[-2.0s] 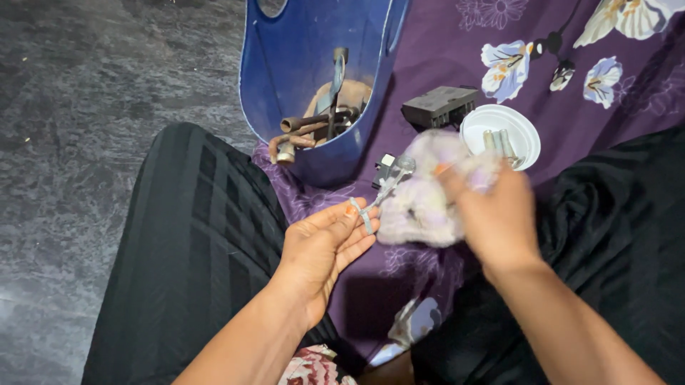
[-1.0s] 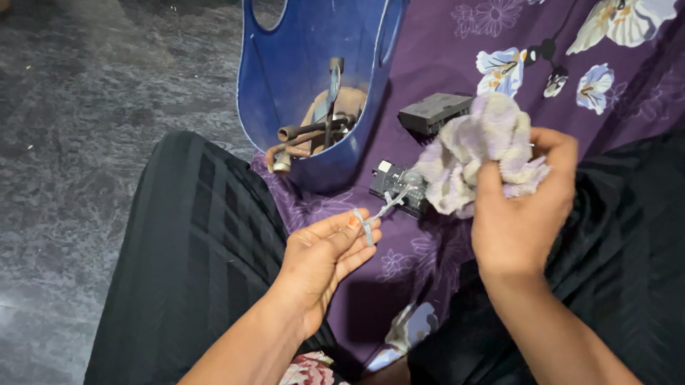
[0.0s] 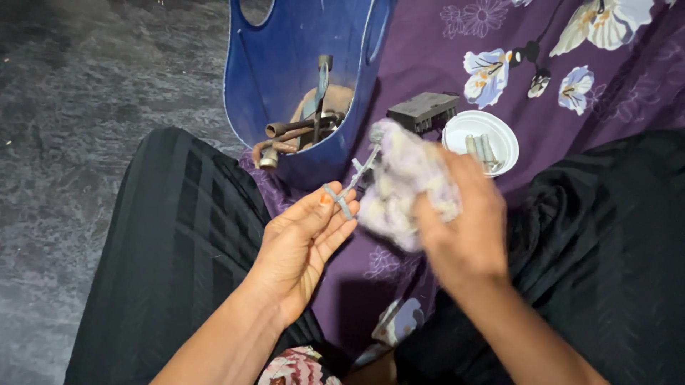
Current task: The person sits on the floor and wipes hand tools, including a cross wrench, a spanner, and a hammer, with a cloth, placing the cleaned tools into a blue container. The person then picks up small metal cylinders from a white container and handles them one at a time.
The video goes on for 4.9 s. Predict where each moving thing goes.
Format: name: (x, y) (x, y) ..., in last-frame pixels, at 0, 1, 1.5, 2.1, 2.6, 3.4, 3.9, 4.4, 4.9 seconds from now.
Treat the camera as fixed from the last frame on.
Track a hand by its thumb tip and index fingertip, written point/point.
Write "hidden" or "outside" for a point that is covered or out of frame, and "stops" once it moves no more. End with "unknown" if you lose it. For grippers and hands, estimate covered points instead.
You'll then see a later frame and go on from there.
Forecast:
purple and cream cloth: (405, 184) (403, 221) (402, 231) (385, 215) (395, 224) (408, 213) (466, 137) (376, 267) (374, 264)
gray cross-shaped metal tool: (356, 178) (368, 180) (396, 198) (376, 211) (385, 203) (385, 206) (366, 197) (353, 190) (288, 39)
left hand: (325, 200)/(341, 190) (334, 204)/(350, 194) (358, 219)/(371, 219) (362, 235)/(366, 234) (368, 237)/(381, 234) (368, 233)/(380, 234) (357, 227)/(366, 220) (355, 218)/(364, 212) (240, 69)/(249, 38)
right hand: (422, 192)/(437, 146) (405, 205)/(404, 188) (386, 206)/(387, 198) (371, 221)/(392, 204) (386, 206)/(387, 198) (385, 204)/(409, 184) (459, 171)/(486, 144) (388, 266)/(391, 238) (385, 265)/(388, 245)

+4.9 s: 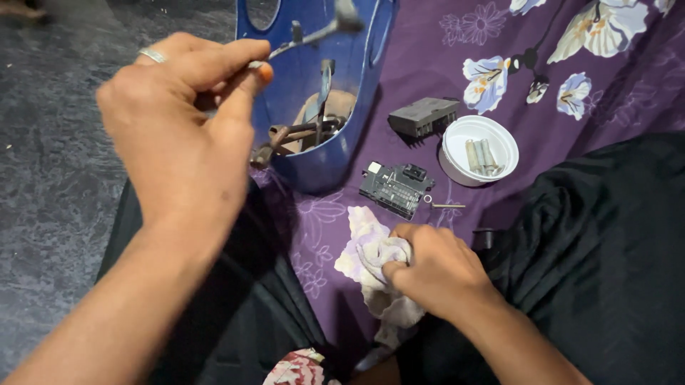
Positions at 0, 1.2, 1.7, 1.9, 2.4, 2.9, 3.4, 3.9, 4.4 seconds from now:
purple and cream cloth: (377, 265) (411, 231) (403, 158) (505, 136) (416, 201) (380, 194) (381, 227) stops
gray cross-shaped metal tool: (296, 43) (382, 126) (403, 220) (388, 190) (389, 182) (398, 165) (248, 79) (251, 128) (253, 128)
left hand: (250, 72)/(259, 42) (385, 189)/(403, 176) (400, 240)/(410, 234) (387, 233)/(399, 224) (386, 225)/(398, 214) (393, 207)/(410, 201) (243, 92)/(256, 95) (170, 96)/(185, 93) (187, 98)/(202, 96)
right hand: (388, 267)/(391, 247) (401, 252)/(406, 209) (450, 189)/(455, 150) (512, 155)/(536, 130) (429, 196)/(448, 168) (402, 226)/(406, 197) (404, 235)/(405, 207) stops

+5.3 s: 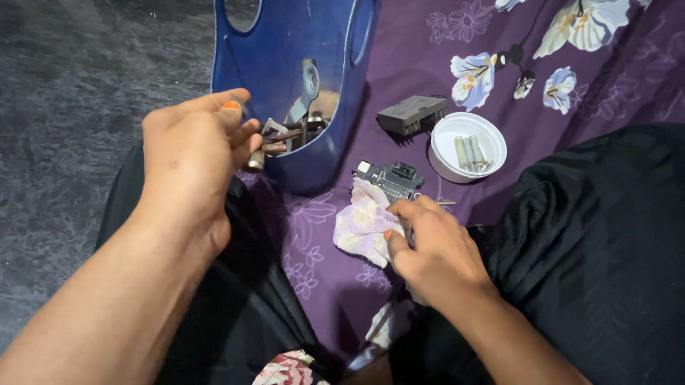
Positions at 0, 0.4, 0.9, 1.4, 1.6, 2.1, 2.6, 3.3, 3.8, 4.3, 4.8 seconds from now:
purple and cream cloth: (366, 227) (367, 241) (349, 301) (378, 299) (387, 326) (385, 327) (355, 301) (364, 306) (376, 347) (355, 332) (355, 332)
white plastic container: (467, 148) (467, 148) (467, 148) (468, 145) (463, 170) (448, 159) (375, 229) (385, 201) (383, 212) stops
hollow metal cylinder: hidden hidden hidden hidden hidden hidden hidden hidden hidden (376, 229) (370, 205)
left hand: (229, 115)/(244, 97) (255, 128)/(255, 79) (321, 175)/(352, 147) (384, 309)/(374, 285) (370, 302)/(369, 285) (379, 283)/(370, 292) (348, 240)/(332, 220) (356, 254)/(346, 218) (394, 323)/(392, 313) (362, 252)/(363, 226) (360, 229)/(346, 203)
right hand: (391, 235)/(391, 212) (390, 250)/(389, 224) (351, 282)/(346, 258) (433, 197)/(449, 182) (450, 204)/(457, 176) (430, 203)/(432, 183) (374, 280)/(373, 259) (373, 235)/(383, 227) (386, 225)/(383, 224) (379, 245)/(390, 229) (383, 211)/(379, 204)

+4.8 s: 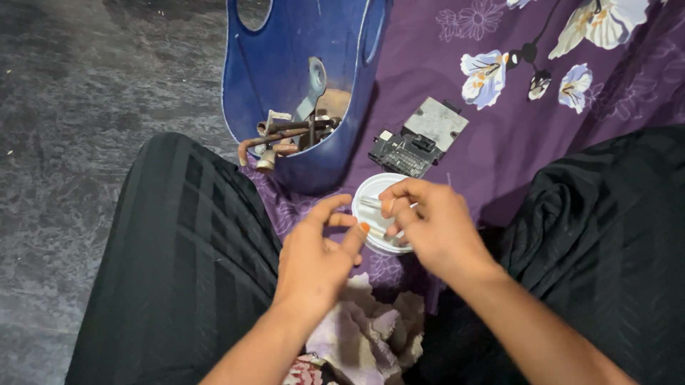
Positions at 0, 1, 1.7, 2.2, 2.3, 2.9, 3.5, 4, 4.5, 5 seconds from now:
hollow metal cylinder: (375, 203) (378, 205) (386, 218) (338, 202) (338, 204) (351, 214) (352, 216) (356, 209) (378, 191) (388, 199)
metal cylinder with thin pin: (398, 207) (395, 194) (407, 204) (363, 225) (368, 215) (325, 204) (327, 204) (345, 208) (363, 212) (368, 217)
left hand: (365, 228)/(351, 201) (354, 221)/(360, 215) (369, 234)/(376, 231) (351, 217)/(334, 187) (347, 212)/(338, 194) (332, 203)/(331, 199) (336, 205)/(335, 200) (332, 208)/(340, 202) (351, 218)/(361, 213) (357, 222)/(367, 217)
right hand: (388, 209)/(384, 203) (405, 188)/(396, 187) (392, 197)/(388, 213) (356, 235)/(360, 227) (366, 226)/(377, 229) (372, 211)/(380, 244) (368, 218)/(385, 247) (376, 206)/(379, 217) (384, 200)/(398, 174) (391, 203)/(402, 193)

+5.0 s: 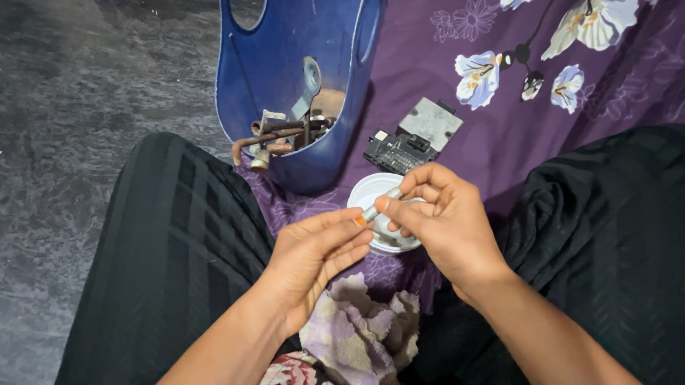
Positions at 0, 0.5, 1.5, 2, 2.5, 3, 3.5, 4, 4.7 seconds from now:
hollow metal cylinder: (385, 200) (397, 179) (379, 209) (384, 214) (396, 209) (437, 179) (382, 207) (371, 200) (420, 193)
metal cylinder with thin pin: (365, 217) (365, 202) (367, 220) (346, 229) (364, 223) (379, 203) (396, 190) (383, 179) (390, 213)
left hand: (354, 222)/(365, 218) (356, 225)/(364, 222) (363, 227)/(371, 222) (354, 231)/(361, 207) (352, 222)/(363, 222) (347, 222)/(355, 217) (361, 229)/(366, 237) (354, 223)/(366, 236) (367, 227)/(376, 239)
right hand: (388, 203)/(399, 193) (400, 190)/(415, 171) (384, 204)/(394, 197) (392, 198)/(400, 185) (375, 215)/(379, 202) (432, 173)/(450, 168) (374, 206)/(360, 213) (374, 215)/(368, 209) (430, 170)/(420, 181)

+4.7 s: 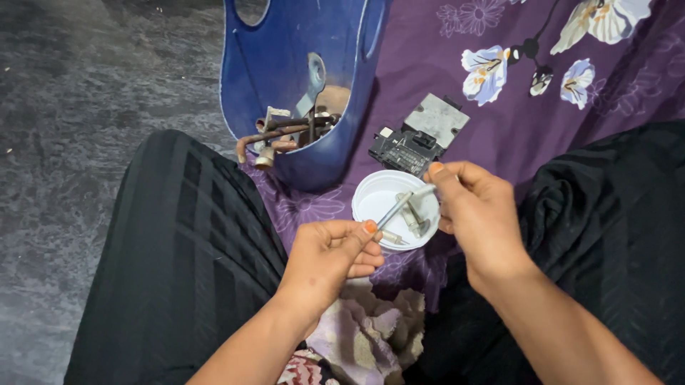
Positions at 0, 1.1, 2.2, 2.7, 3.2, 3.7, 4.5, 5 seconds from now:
hollow metal cylinder: (424, 191) (460, 168) (397, 208) (382, 217) (380, 228) (374, 229) (373, 227) (370, 219)
metal cylinder with thin pin: (394, 212) (396, 207) (373, 222) (410, 193) (406, 232) (404, 232) (400, 232) (372, 221)
left hand: (371, 226)/(380, 238) (378, 237)/(381, 236) (364, 226)/(371, 219) (355, 225)/(369, 224) (346, 223)/(353, 215) (351, 226)/(355, 216) (343, 220)/(347, 216) (346, 217)/(354, 214)
right hand: (435, 168)/(424, 180) (458, 144)/(449, 162) (385, 208)/(382, 198) (396, 194)/(390, 189) (383, 234)/(383, 225) (375, 221)/(368, 230) (371, 237)/(375, 233) (386, 207)/(394, 252)

